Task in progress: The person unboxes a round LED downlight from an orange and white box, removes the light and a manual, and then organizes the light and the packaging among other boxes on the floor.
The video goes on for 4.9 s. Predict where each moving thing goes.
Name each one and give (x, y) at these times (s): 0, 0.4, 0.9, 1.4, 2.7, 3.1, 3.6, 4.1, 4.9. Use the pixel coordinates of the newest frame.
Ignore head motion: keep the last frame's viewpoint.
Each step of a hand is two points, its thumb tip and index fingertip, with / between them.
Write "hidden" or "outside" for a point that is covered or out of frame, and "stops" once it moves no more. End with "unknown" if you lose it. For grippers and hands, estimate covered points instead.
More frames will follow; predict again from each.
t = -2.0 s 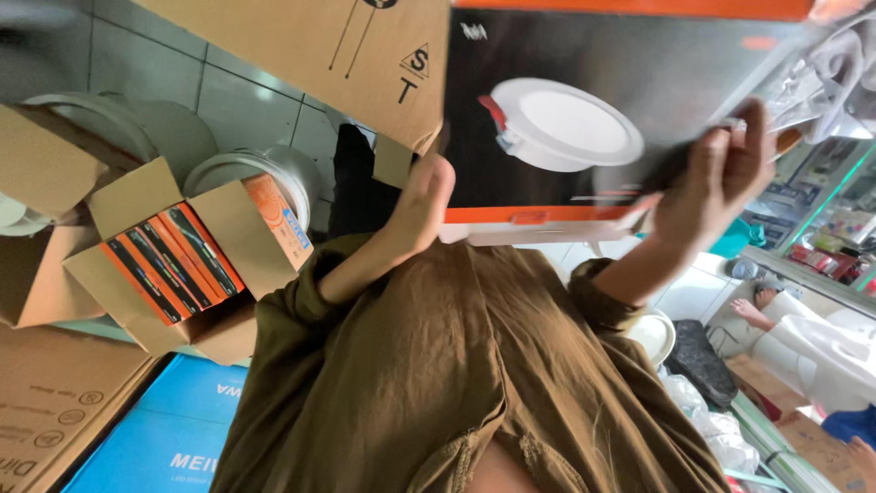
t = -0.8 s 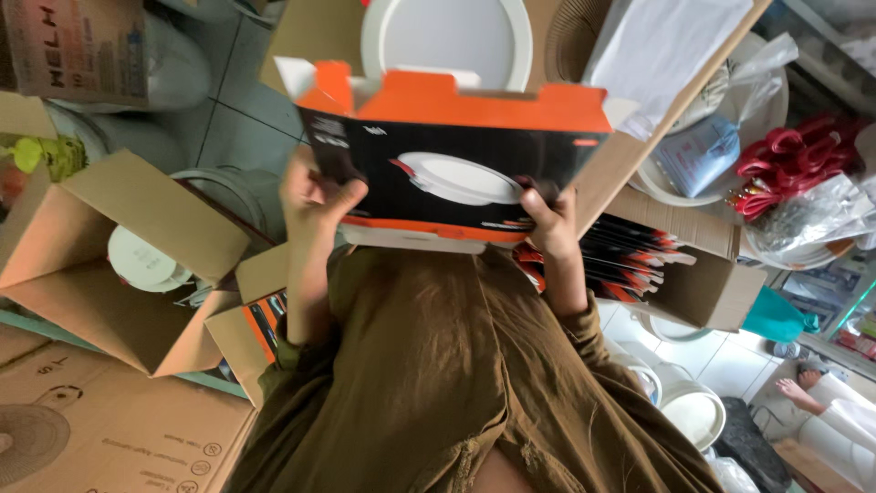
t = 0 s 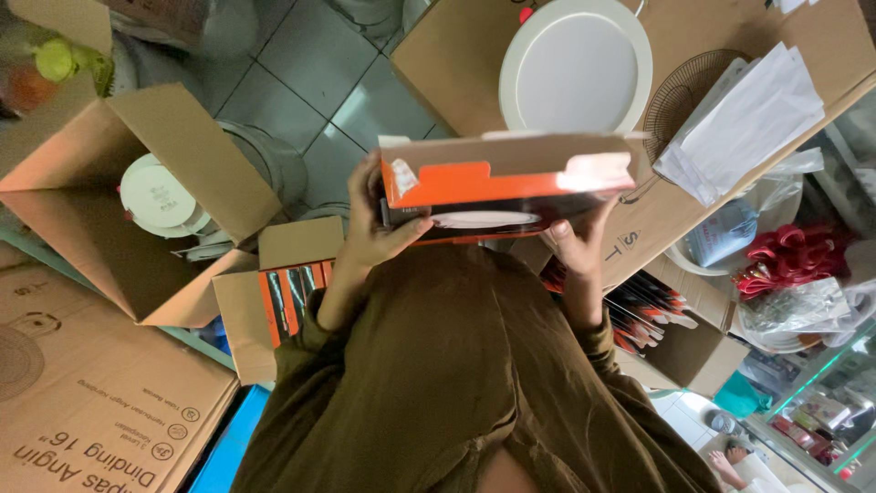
black and orange downlight box: (500, 192) (488, 242) (498, 239) (495, 228) (508, 231) (503, 229) (498, 235) (504, 224) (480, 230)
left hand: (434, 221)/(380, 149) (431, 279)/(386, 220) (442, 264)/(422, 226) (446, 256)/(424, 229) (439, 285)/(374, 241) (444, 287)/(416, 254) (449, 266)/(413, 248) (461, 259)/(427, 246) (416, 277)/(408, 249)
right hand: (555, 219)/(623, 168) (541, 266)/(611, 230) (555, 277)/(561, 253) (544, 243)/(559, 251) (553, 246)/(645, 235) (571, 257)/(641, 224) (554, 241)/(575, 200) (563, 205)/(581, 157) (587, 236)/(583, 203)

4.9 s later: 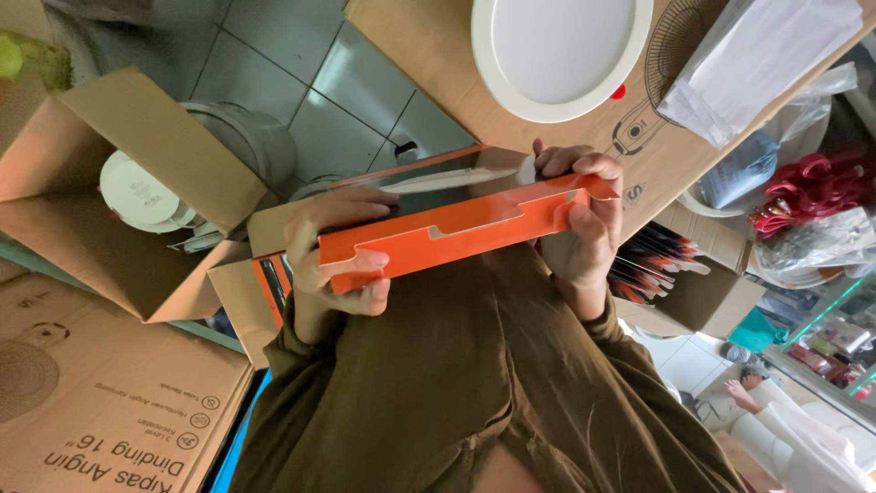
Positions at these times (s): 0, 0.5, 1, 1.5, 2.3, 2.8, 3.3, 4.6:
black and orange downlight box: (463, 216) (459, 216) (459, 214) (433, 212) (429, 213) (434, 194) (451, 195) (442, 195)
left hand: (395, 275)/(380, 248) (405, 302)/(393, 270) (426, 300)/(410, 274) (367, 296)/(349, 251) (370, 267)/(342, 221) (353, 253)/(351, 231) (379, 237)/(330, 216) (370, 237)/(337, 225)
right hand: (585, 211)/(581, 172) (566, 192)/(580, 167) (574, 179)/(577, 149) (574, 207)/(571, 190) (539, 216)/(529, 197) (526, 198)/(527, 180) (587, 208)/(579, 184) (560, 181)/(590, 148)

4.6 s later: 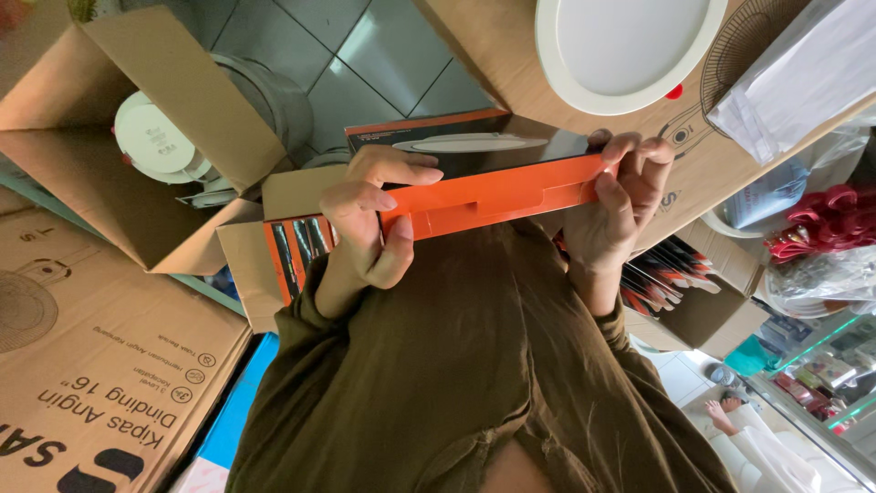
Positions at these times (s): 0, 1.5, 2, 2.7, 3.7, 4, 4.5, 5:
black and orange downlight box: (486, 177) (520, 191) (522, 194) (525, 195) (531, 199) (538, 200) stops
left hand: (407, 210)/(381, 193) (468, 259)/(440, 226) (451, 244)/(449, 219) (434, 205)/(432, 201) (448, 212)/(442, 215) (461, 237)/(449, 211) (481, 231)/(448, 185) (460, 224)/(450, 177)
right hand: (605, 178)/(641, 148) (532, 226)/(555, 181) (526, 217)/(532, 208) (532, 218)/(522, 215) (543, 230)/(536, 230) (551, 224)/(551, 225) (555, 224)/(564, 220) (557, 219)/(552, 231)

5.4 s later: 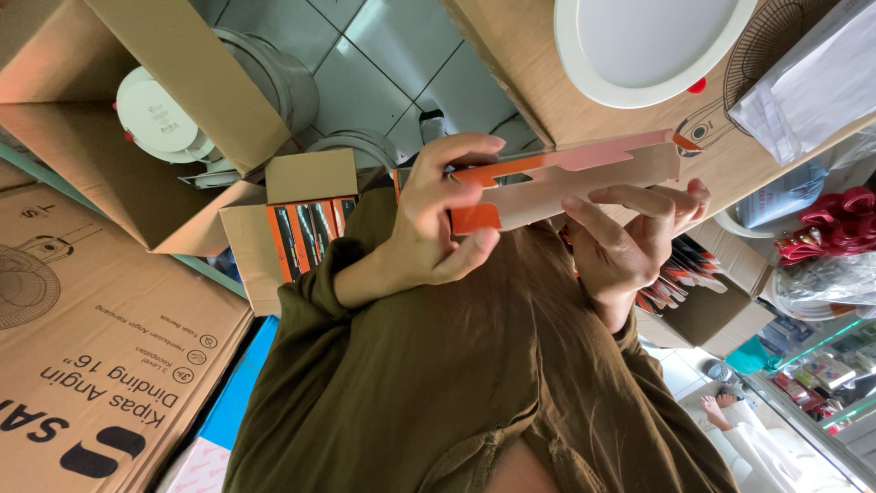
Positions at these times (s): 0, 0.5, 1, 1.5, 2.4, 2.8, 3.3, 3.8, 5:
black and orange downlight box: (558, 181) (547, 181) (547, 185) (537, 180) (502, 181) (490, 177) (492, 178) (483, 176) (486, 172)
left hand: (496, 225)/(475, 191) (514, 245)/(479, 192) (486, 209)/(453, 184) (443, 171)/(455, 142) (436, 255)/(403, 208) (436, 284)/(414, 221) (428, 289)/(412, 225) (409, 259)/(394, 239) (419, 218)/(387, 238)
right hand: (568, 207)/(566, 203) (549, 205)/(555, 184) (548, 205)/(542, 192) (551, 209)/(548, 208) (583, 220)/(662, 190) (591, 222)/(614, 221) (593, 219)/(628, 227) (591, 210)/(623, 173) (570, 192)/(623, 177)

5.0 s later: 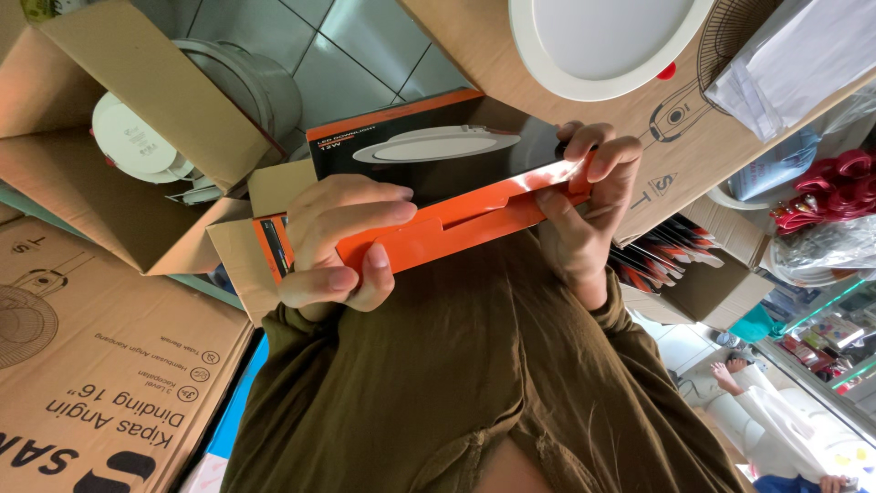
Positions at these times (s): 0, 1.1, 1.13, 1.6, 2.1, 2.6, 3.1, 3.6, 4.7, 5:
black and orange downlight box: (449, 181) (447, 174) (449, 174) (474, 179) (469, 173) (476, 174) (478, 175) (461, 185) (436, 188) (432, 179)
left hand: (383, 234)/(340, 267) (380, 196)/(315, 141) (382, 198)/(317, 143) (447, 243)/(379, 184) (435, 224)/(407, 196) (429, 208)/(393, 204) (378, 214)/(368, 147) (356, 219)/(371, 148) (407, 294)/(360, 212) (417, 317)/(377, 242)
right hand: (542, 190)/(594, 171) (531, 218)/(610, 179) (533, 217)/(612, 178) (555, 199)/(614, 134) (554, 205)/(615, 157) (555, 202)/(618, 154) (563, 201)/(624, 161) (539, 205)/(603, 168) (568, 171)/(583, 120) (576, 163)/(593, 147)

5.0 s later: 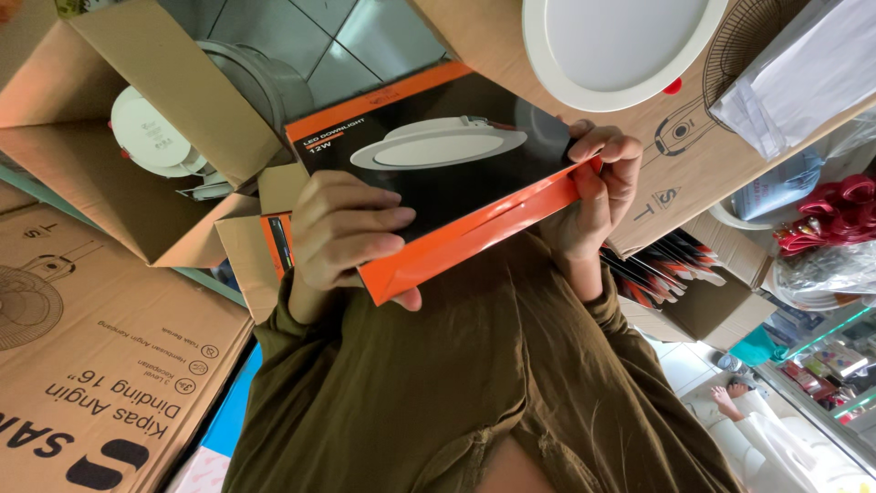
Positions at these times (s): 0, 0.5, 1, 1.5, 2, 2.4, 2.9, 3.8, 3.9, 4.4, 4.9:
black and orange downlight box: (445, 178) (429, 184) (436, 172) (430, 178) (458, 160) (452, 178) (449, 175) (452, 187) stops
left hand: (426, 311)/(391, 234) (355, 282)/(316, 183) (386, 283)/(369, 225) (402, 229)/(351, 216) (396, 191)/(411, 170) (381, 183)/(387, 127) (378, 160)/(382, 127) (350, 217)/(354, 252) (339, 254)/(350, 253) (355, 279)/(384, 207) (462, 284)/(398, 280)
right hand: (583, 168)/(601, 153) (578, 196)/(586, 143) (511, 207)/(523, 176) (504, 188)/(504, 181) (529, 181)/(503, 158) (519, 194)/(481, 170) (523, 182)/(515, 184) (542, 191)/(550, 190) (539, 198)/(548, 196) (570, 208)/(591, 188) (537, 209)/(520, 175)

